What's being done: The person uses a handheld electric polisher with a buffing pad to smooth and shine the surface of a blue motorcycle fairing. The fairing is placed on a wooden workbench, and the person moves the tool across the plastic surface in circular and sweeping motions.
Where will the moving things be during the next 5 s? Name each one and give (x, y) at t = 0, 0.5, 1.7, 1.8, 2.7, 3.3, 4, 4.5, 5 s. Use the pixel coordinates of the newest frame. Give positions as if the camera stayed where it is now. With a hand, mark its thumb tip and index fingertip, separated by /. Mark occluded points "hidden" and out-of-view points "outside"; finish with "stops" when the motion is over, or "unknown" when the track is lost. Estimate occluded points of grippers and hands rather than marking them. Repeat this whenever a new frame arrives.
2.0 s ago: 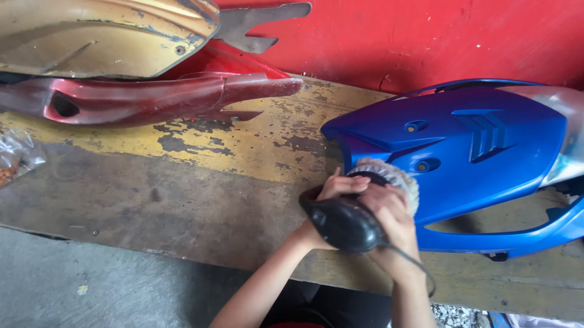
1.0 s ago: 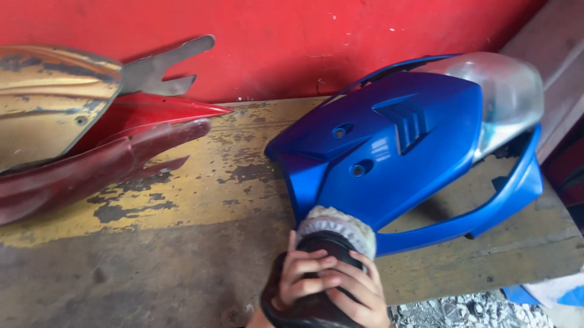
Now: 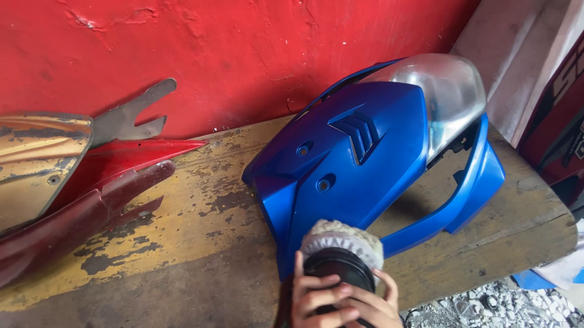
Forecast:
black electric polisher with buffing pad: (338, 278) (343, 276) (313, 281) (319, 278) (258, 226) (249, 228) (259, 232) (287, 275) (297, 294)
left hand: (354, 321)/(352, 312) (362, 320)/(358, 311) (335, 314)/(334, 282) (339, 302)/(337, 272) (284, 237)/(254, 207) (275, 242)/(240, 206) (282, 243)/(255, 215) (287, 279)/(288, 262) (297, 314)/(301, 296)

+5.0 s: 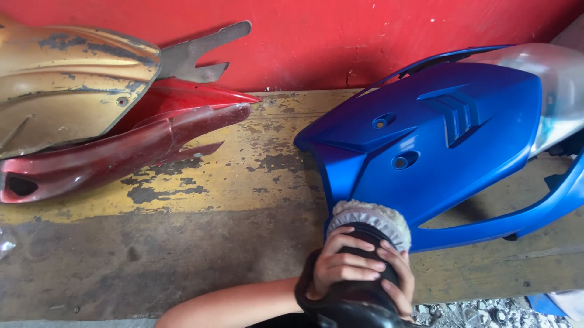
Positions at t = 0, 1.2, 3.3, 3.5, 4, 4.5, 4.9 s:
black electric polisher with buffing pad: (358, 272) (428, 271) (495, 265) (470, 255) (461, 230) (418, 176) (416, 144)
left hand: (364, 289)/(371, 273) (451, 291)/(461, 282) (534, 299)/(567, 297) (491, 282)/(508, 281) (463, 231)/(473, 216) (425, 202)/(423, 145) (422, 179)/(412, 123)
right hand: (381, 282)/(385, 269) (449, 295)/(460, 290) outside/(520, 318) (557, 295)/(535, 271) (549, 242)/(524, 215) (395, 213)/(458, 154) (393, 187)/(420, 143)

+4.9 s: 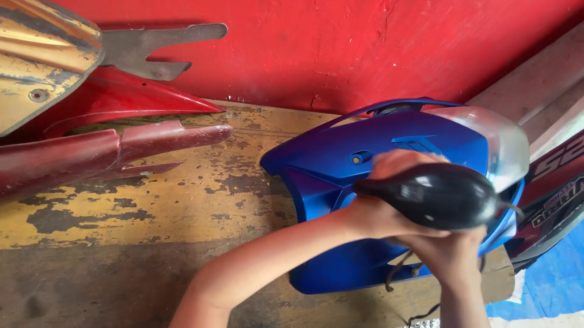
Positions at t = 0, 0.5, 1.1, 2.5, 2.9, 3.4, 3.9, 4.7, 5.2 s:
black electric polisher with buffing pad: (433, 193) (427, 178) (370, 166) (308, 127) (281, 116) (326, 108) (376, 120) (426, 171) (442, 190)
left hand: (451, 236)/(446, 179) (444, 218)/(439, 165) (392, 200)/(397, 167) (333, 135)/(330, 110) (304, 112)/(298, 98) (354, 110)/(347, 94) (407, 132)/(399, 111) (459, 206)/(446, 150) (480, 226)/(484, 175)
right hand: (393, 227)/(427, 189) (387, 208)/(429, 172) (342, 201)/(401, 155) (300, 170)/(325, 101) (283, 153)/(295, 86) (324, 146)/(354, 79) (369, 162)/(404, 97) (399, 214)/(467, 141) (403, 222)/(447, 185)

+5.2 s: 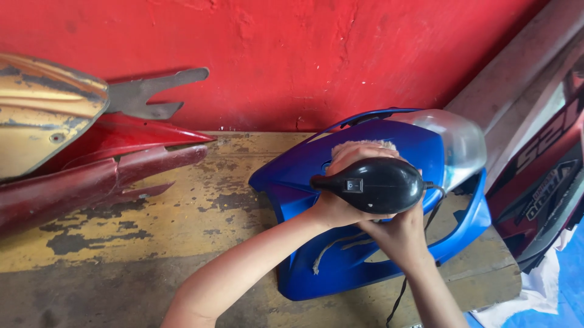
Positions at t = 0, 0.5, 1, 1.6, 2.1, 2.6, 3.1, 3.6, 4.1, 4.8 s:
black electric polisher with buffing pad: (374, 180) (436, 182) (455, 181) (434, 140) (418, 122) (405, 106) (400, 112) (357, 111) (325, 121) (307, 145)
left hand: (402, 206)/(392, 160) (468, 218)/(461, 170) (476, 221)/(471, 180) (451, 163)/(447, 133) (429, 142)/(437, 120) (419, 126)/(423, 104) (419, 127)/(423, 104) (375, 125)/(379, 102) (340, 134)/(344, 108) (323, 159)/(329, 136)
right hand: (356, 215)/(382, 176) (398, 215)/(461, 182) (410, 211)/(479, 180) (392, 172)/(469, 138) (381, 158)/(457, 114) (376, 144)/(443, 91) (373, 148)/(439, 91) (336, 150)/(388, 93) (313, 161)/(347, 106) (295, 182)/(338, 127)

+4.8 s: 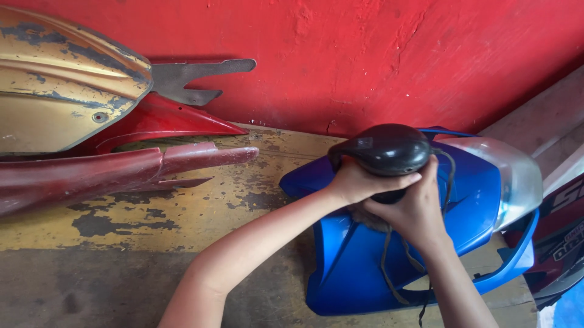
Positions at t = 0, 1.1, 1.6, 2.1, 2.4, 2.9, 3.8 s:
black electric polisher with buffing pad: (386, 164) (386, 252) (373, 299) (370, 305) (391, 320) (418, 327) outside
left hand: (409, 184)/(412, 157) (409, 261)/(409, 237) (397, 315)/(401, 297) outside outside outside outside
right hand: (364, 201)/(423, 149) (369, 265)/(408, 234) (380, 317)/(390, 298) outside/(378, 313) outside outside outside

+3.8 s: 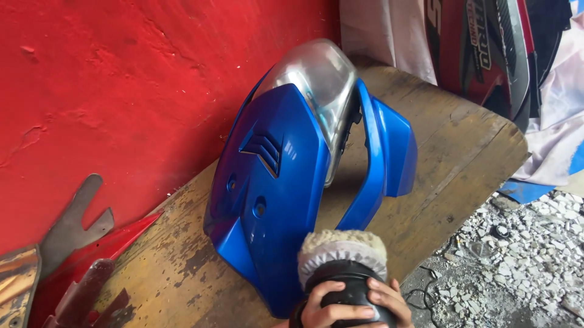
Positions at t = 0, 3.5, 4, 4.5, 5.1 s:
black electric polisher with buffing pad: (343, 287) (445, 141) (435, 140) (453, 118) (407, 89)
left hand: (366, 317)/(379, 320) (485, 172)/(490, 126) (488, 152)/(500, 139) (493, 149)/(475, 116) (449, 122)/(435, 93)

